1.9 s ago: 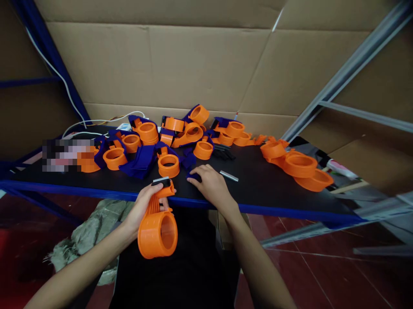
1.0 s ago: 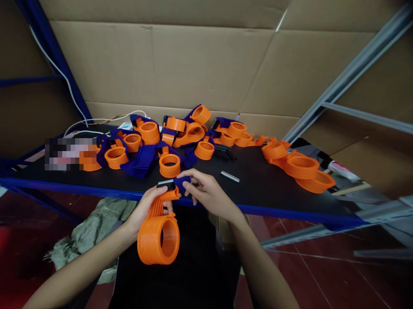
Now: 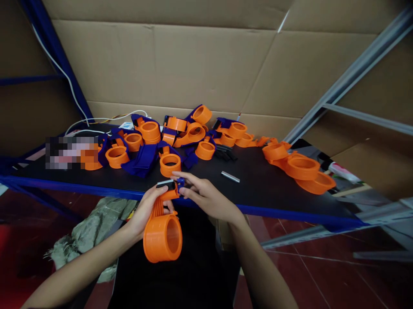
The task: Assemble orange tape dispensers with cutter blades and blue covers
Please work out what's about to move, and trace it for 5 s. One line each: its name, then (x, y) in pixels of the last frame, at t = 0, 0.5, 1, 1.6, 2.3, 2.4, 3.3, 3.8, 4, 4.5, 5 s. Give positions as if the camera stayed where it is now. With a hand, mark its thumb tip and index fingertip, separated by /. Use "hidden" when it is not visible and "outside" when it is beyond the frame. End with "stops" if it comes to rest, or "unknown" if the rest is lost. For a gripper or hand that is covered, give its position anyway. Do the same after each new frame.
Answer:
orange tape dispenser body: (162, 232) (157, 230) (164, 236) (173, 239) (157, 221) (155, 216) (163, 212) (164, 198) (166, 201) (170, 205) (161, 207)
small blue side cap: (180, 185) (174, 188) (174, 193) (181, 198) hidden hidden (134, 181) (129, 176) (132, 176) (134, 179) hidden
blue dispenser cover: (147, 156) (147, 156) (147, 156) (147, 156) (147, 156) (147, 156) (150, 155) (152, 154) (165, 176) (165, 178) (176, 210)
left hand: (169, 187)/(173, 186) (165, 185)/(169, 192) (173, 195)/(172, 188) (161, 199)/(172, 185) (122, 174)/(149, 164) (117, 171)/(145, 161) (137, 174)/(148, 161) (136, 168)/(149, 167) (138, 168)/(151, 168) (144, 174)/(151, 168) (160, 217)/(156, 175)
right hand: (182, 188)/(172, 171) (175, 194)/(168, 172) (178, 200)/(168, 179) (190, 200)/(179, 176) (163, 187)/(152, 193) (158, 179)/(148, 190) unknown

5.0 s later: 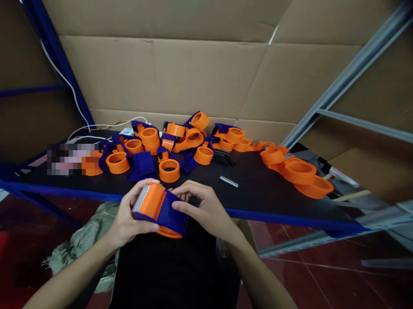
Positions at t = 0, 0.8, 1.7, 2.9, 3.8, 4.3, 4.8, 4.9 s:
orange tape dispenser body: (159, 211) (148, 218) (261, 164) (253, 167) stops
blue dispenser cover: (173, 214) (167, 222) (260, 145) (250, 152) stops
orange tape dispenser body: (245, 145) (245, 145) (245, 145) hidden (156, 241) (159, 236) (159, 239) (159, 240)
left hand: (158, 221)/(155, 180) (155, 239)/(155, 193) (169, 209)/(175, 198) (176, 209)/(183, 216) (164, 193)/(176, 192) (170, 194)/(174, 195) (173, 196)/(175, 196) (174, 198)/(177, 198)
right hand: (174, 203)/(171, 193) (168, 204)/(170, 201) (263, 160)/(268, 157) unknown

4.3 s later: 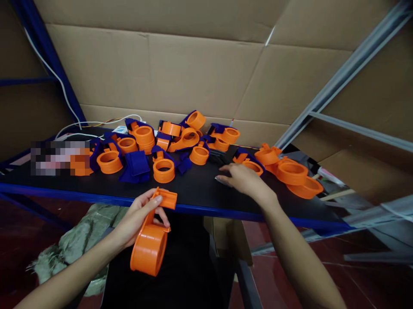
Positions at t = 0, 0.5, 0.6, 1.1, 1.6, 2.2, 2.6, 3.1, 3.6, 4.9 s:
orange tape dispenser body: (151, 240) (150, 244) (151, 245) (158, 248) (157, 252) (150, 247) (150, 246) (153, 243) (161, 244) (146, 243)
serrated metal cutter blade: (220, 180) (218, 179) (218, 178) (180, 201) (172, 202) (168, 194) (168, 195) (167, 191) (159, 192) (158, 189)
black plastic strip: hidden hidden hidden hidden hidden hidden hidden (223, 161) (171, 196) (159, 194)
small blue side cap: hidden hidden hidden hidden hidden (185, 172) (185, 172) (185, 172) (185, 172) (189, 184)
left hand: (163, 196)/(168, 196) (166, 198)/(169, 197) (167, 200)/(170, 199) (173, 207)/(174, 203) (175, 209)/(175, 205) (167, 198)/(170, 197) (168, 199)/(170, 198) (166, 198)/(167, 197) (169, 203)/(167, 195) (161, 196)/(167, 190)
right hand: (220, 175)/(220, 170) (225, 180)/(226, 183) (221, 180)/(223, 183) (186, 206)/(189, 206) (178, 205)/(184, 203) (190, 177)/(184, 170) (212, 161)/(216, 157) (219, 165)/(216, 158) (181, 198)/(171, 188) (191, 192)/(185, 182)

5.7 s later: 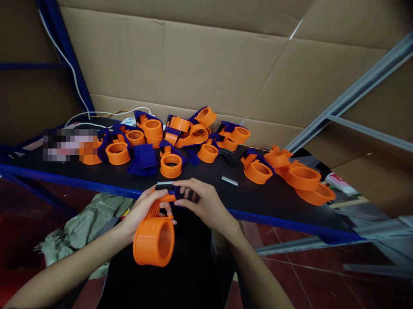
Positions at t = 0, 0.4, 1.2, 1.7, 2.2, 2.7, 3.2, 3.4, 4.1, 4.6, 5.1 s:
orange tape dispenser body: (154, 235) (158, 239) (175, 241) (168, 221) (173, 225) (173, 254) (169, 237) (173, 213) (177, 208) (164, 209) (166, 235)
serrated metal cutter blade: (165, 183) (166, 185) (167, 179) (163, 185) (160, 189) (158, 193) (152, 181) (152, 184) (151, 197) (151, 208) (152, 239)
small blue side cap: (177, 192) (175, 196) (183, 192) (170, 188) (137, 192) (150, 212) (145, 193) (145, 184) (150, 179) hidden hidden
blue dispenser cover: (145, 156) (145, 156) (145, 156) (145, 156) (145, 156) (145, 156) (147, 134) (162, 142) (173, 178) (188, 215) (187, 232)
left hand: (169, 191)/(170, 188) (172, 195)/(171, 192) (160, 198)/(174, 177) (165, 197)/(163, 180) (134, 186)/(163, 172) (153, 214)/(163, 194) (147, 194)/(160, 187) (150, 184)/(158, 177) (156, 180)/(159, 178) (172, 232)/(166, 191) (165, 250)/(172, 209)
right hand: (177, 202)/(173, 184) (179, 204)/(174, 187) (191, 197)/(180, 184) (165, 232)/(171, 192) (175, 200)/(165, 220) (156, 148)/(160, 149) (159, 133)/(159, 134) (173, 138)/(168, 132) (190, 187)/(178, 177) (179, 204)/(176, 190) (184, 216)/(185, 211)

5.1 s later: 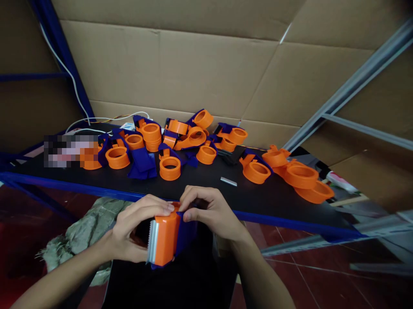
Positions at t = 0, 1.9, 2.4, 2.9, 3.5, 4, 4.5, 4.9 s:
orange tape dispenser body: (166, 237) hidden (257, 150) stops
blue dispenser cover: (186, 233) hidden (254, 143) stops
orange tape dispenser body: (276, 156) (276, 156) (277, 157) (283, 130) (172, 218) (157, 231) stops
left hand: (165, 253)/(171, 211) (182, 215)/(191, 218) (184, 218)/(192, 221) (186, 218)/(194, 221) (155, 191)/(171, 181) (167, 196)/(174, 188) (169, 195)/(176, 190) (172, 196)/(178, 194)

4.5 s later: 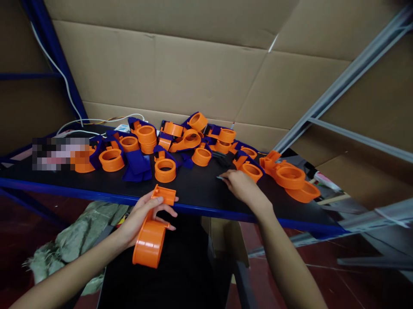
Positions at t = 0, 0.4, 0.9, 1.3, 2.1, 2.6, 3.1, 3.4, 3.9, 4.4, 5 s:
orange tape dispenser body: (151, 236) (150, 237) (154, 241) (156, 244) (154, 249) (152, 248) (151, 249) (151, 248) (150, 248) (165, 236) (162, 236)
serrated metal cutter blade: (221, 178) (220, 178) (179, 193) (173, 195) (170, 195) (170, 195) (169, 195) (170, 195) (169, 194) (157, 185) (160, 184)
black plastic strip: hidden hidden hidden hidden hidden hidden hidden hidden (219, 154) (174, 186) (163, 189)
left hand: (163, 197)/(170, 192) (166, 198)/(172, 196) (170, 203)/(175, 200) (172, 205)/(175, 203) (170, 204)/(174, 201) (169, 204)/(173, 201) (168, 204)/(174, 202) (169, 204)/(175, 202) (168, 203)/(173, 200) (163, 196)/(166, 188) (163, 196)/(165, 186)
right hand: (222, 179)/(218, 178) (220, 179)/(220, 179) (181, 196)/(178, 192) (177, 198)/(175, 198) (156, 170)/(152, 167) (137, 169)/(138, 162) (175, 146)/(175, 144) (208, 145)/(210, 142) (216, 161)/(216, 157) (174, 191)/(168, 183) (165, 192)/(164, 180)

